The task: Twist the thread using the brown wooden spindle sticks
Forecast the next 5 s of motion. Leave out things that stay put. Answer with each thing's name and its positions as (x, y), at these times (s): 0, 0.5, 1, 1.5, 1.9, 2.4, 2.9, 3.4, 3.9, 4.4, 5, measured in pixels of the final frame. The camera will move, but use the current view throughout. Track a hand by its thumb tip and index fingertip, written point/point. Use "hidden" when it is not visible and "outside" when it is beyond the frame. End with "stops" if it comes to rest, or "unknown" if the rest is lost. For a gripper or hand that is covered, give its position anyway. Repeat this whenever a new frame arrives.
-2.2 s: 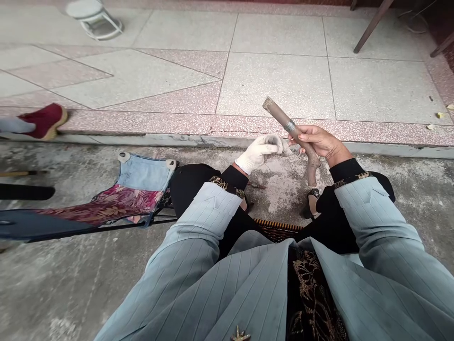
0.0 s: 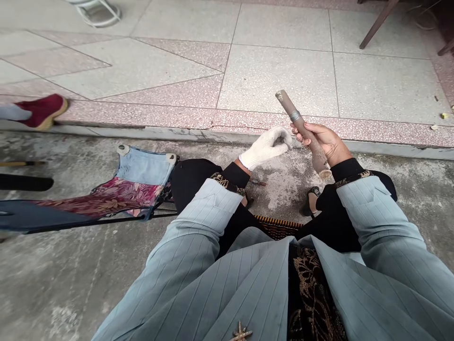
brown wooden spindle stick: (304, 130) (305, 128) (309, 126) (303, 131) (299, 135) (317, 122) (328, 113) (309, 114) (313, 115) (316, 117) (320, 111)
left hand: (290, 149)/(290, 145) (270, 113)/(281, 125) (273, 116)/(279, 128) (282, 123)/(282, 136) (288, 132)/(284, 137) (295, 159)/(291, 159) (271, 158)/(279, 157) (293, 121)/(297, 124) (284, 134)/(288, 140) (289, 135)/(291, 140) (287, 124)/(292, 133)
right hand: (302, 125)/(295, 124) (304, 125)/(299, 122) (305, 124)/(303, 122) (295, 135)/(298, 128) (286, 139)/(291, 127) (304, 125)/(313, 113) (310, 119)/(319, 106) (295, 121)/(301, 108) (301, 118)/(302, 112) (313, 124)/(305, 122) (307, 110)/(312, 111)

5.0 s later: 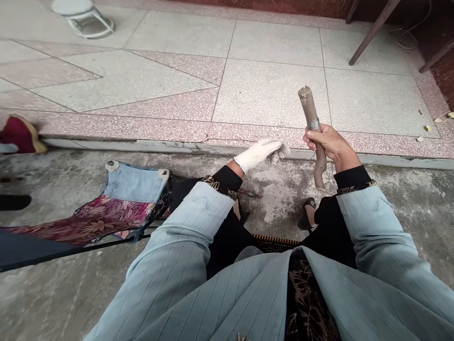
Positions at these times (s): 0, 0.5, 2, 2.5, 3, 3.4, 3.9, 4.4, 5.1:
brown wooden spindle stick: (316, 134) (318, 132) (302, 149) (290, 147) (285, 152) (299, 151) (299, 160) (308, 158) (315, 144)
left hand: (284, 146)/(289, 154) (286, 153)/(289, 147) (277, 136)/(275, 144) (268, 130)/(271, 139) (279, 134)/(282, 152) (275, 148)/(275, 137) (277, 163)/(275, 162) (251, 133)/(259, 140) (255, 142)/(266, 129)
right hand: (304, 134)/(308, 133) (306, 126)/(312, 130) (286, 151)/(286, 151) (274, 147)/(276, 145) (273, 152)/(281, 150) (289, 154)/(300, 153) (289, 166)/(295, 164) (297, 166)/(294, 164) (306, 147)/(308, 147)

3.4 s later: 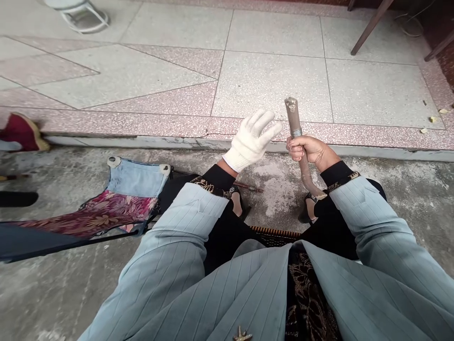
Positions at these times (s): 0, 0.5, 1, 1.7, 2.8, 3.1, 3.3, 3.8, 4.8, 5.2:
brown wooden spindle stick: (298, 142) (299, 151) (308, 149) (314, 134) (307, 137) (310, 136) (311, 135) (318, 133) (296, 138) (306, 134)
left hand: (274, 140)/(274, 128) (276, 154)/(274, 154) (250, 124)/(258, 131) (253, 133)/(264, 119) (281, 146)/(279, 132) (279, 149)/(282, 145) (281, 154)/(282, 158) (272, 142)/(277, 145) (290, 139)/(292, 131) (285, 144)/(289, 147)
right hand: (288, 145)/(299, 145) (289, 157)/(295, 156) (297, 157)/(293, 156) (305, 137)/(307, 137) (296, 132)/(299, 133) (299, 133)/(302, 133) (300, 133)/(304, 132) (306, 134)/(309, 133) (285, 144)/(286, 140) (292, 137)/(293, 133)

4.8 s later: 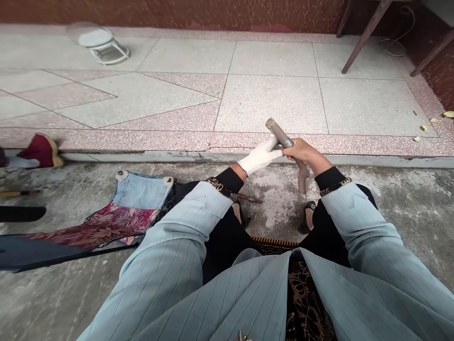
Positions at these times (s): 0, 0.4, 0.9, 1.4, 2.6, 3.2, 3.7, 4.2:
brown wooden spindle stick: (292, 149) (299, 145) (297, 149) (299, 176) (305, 174) (303, 152) (301, 144) (297, 147)
left hand: (285, 150)/(287, 142) (281, 154)/(284, 157) (276, 162)/(275, 162) (281, 161)/(282, 167) (286, 167)/(287, 174) (282, 157)/(282, 164) (273, 152)/(277, 153) (281, 162)/(278, 161)
right hand: (281, 154)/(282, 151) (287, 147)/(288, 144) (292, 152)/(290, 147) (303, 185)/(290, 183) (310, 180)/(298, 177) (302, 152)/(296, 151) (296, 139)/(296, 140) (293, 153)/(292, 146)

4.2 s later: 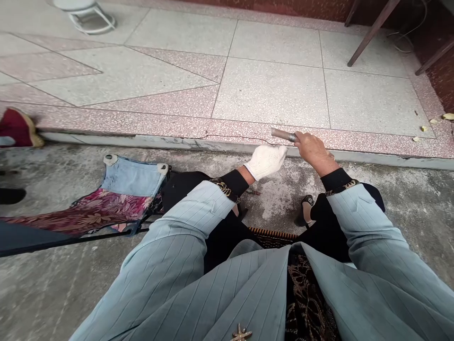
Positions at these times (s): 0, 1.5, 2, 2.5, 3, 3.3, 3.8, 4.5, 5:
brown wooden spindle stick: (300, 140) (331, 124) (388, 107) (442, 125) (297, 140) (297, 137) (302, 140) (309, 143) (317, 128)
left hand: (284, 154)/(280, 153) (253, 136)/(257, 133) (230, 130)/(234, 129) (196, 140)/(194, 150) (264, 127)/(269, 124) (282, 141)/(285, 145) (282, 157)/(282, 162) (286, 152)/(288, 156) (291, 156)/(293, 163)
right hand: (296, 146)/(294, 139) (335, 123)/(321, 120) (393, 102)/(387, 99) (451, 118)/outside (293, 132)/(288, 129) (293, 131)/(291, 133) (298, 144)/(297, 139) (304, 149)/(297, 145) (311, 132)/(310, 130)

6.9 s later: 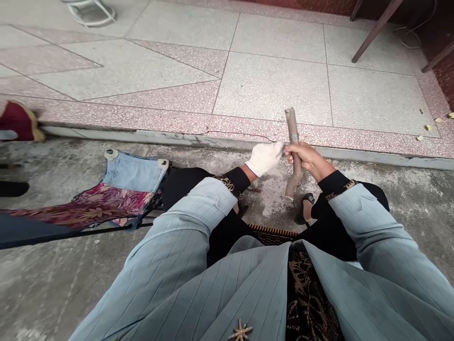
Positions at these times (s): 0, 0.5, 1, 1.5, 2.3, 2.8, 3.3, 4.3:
brown wooden spindle stick: (295, 150) (301, 147) (297, 151) (296, 154) (294, 158) (298, 155) (311, 143) (306, 141)
left hand: (282, 148)/(280, 147) (283, 147)/(287, 151) (283, 156)/(285, 158) (281, 151)/(281, 152) (284, 165)/(281, 167) (282, 158)/(280, 157) (275, 158)/(275, 160) (278, 159)/(278, 161)
right hand: (284, 150)/(288, 149) (289, 149)/(294, 147) (288, 158)/(290, 156) (284, 154)/(289, 152) (287, 168)/(289, 164) (286, 155)/(289, 153) (301, 137)/(302, 137) (300, 141)/(300, 138)

